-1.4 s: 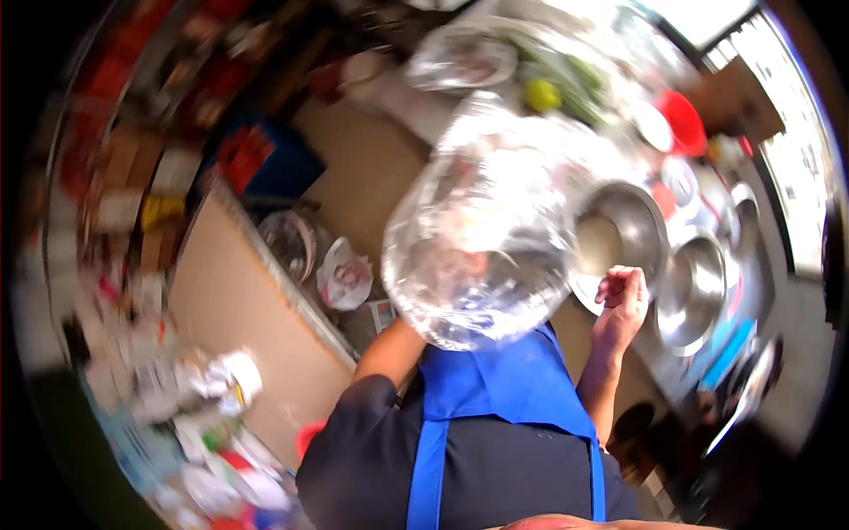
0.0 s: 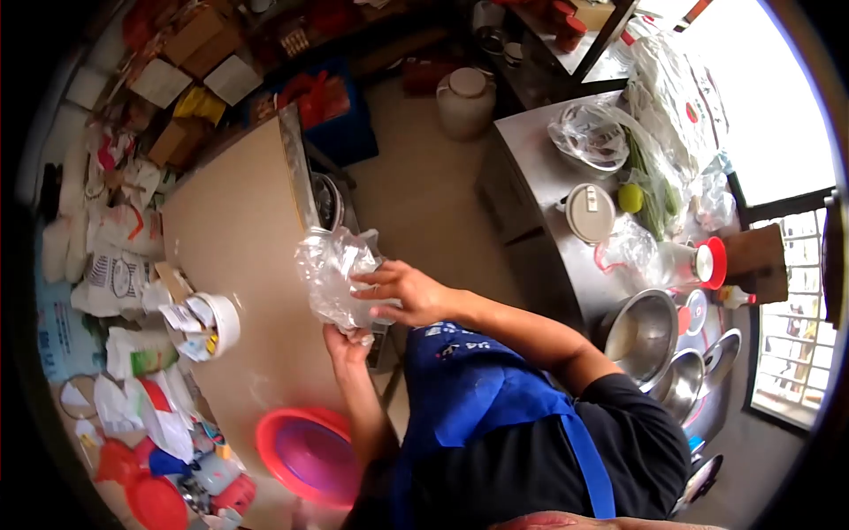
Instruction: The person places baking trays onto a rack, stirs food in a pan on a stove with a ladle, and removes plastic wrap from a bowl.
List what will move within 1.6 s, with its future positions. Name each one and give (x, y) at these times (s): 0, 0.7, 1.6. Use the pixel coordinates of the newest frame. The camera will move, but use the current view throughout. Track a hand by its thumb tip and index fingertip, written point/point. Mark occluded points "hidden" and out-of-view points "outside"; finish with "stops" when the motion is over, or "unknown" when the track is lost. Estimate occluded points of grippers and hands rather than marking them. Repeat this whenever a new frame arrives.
clear plastic wrap: (342, 276) (258, 255) (243, 245)
left hand: (332, 304)/(345, 294) (255, 291)/(262, 292) (242, 305)/(245, 302)
right hand: (382, 310)/(361, 296) (281, 276)/(266, 267) (332, 252)/(325, 241)

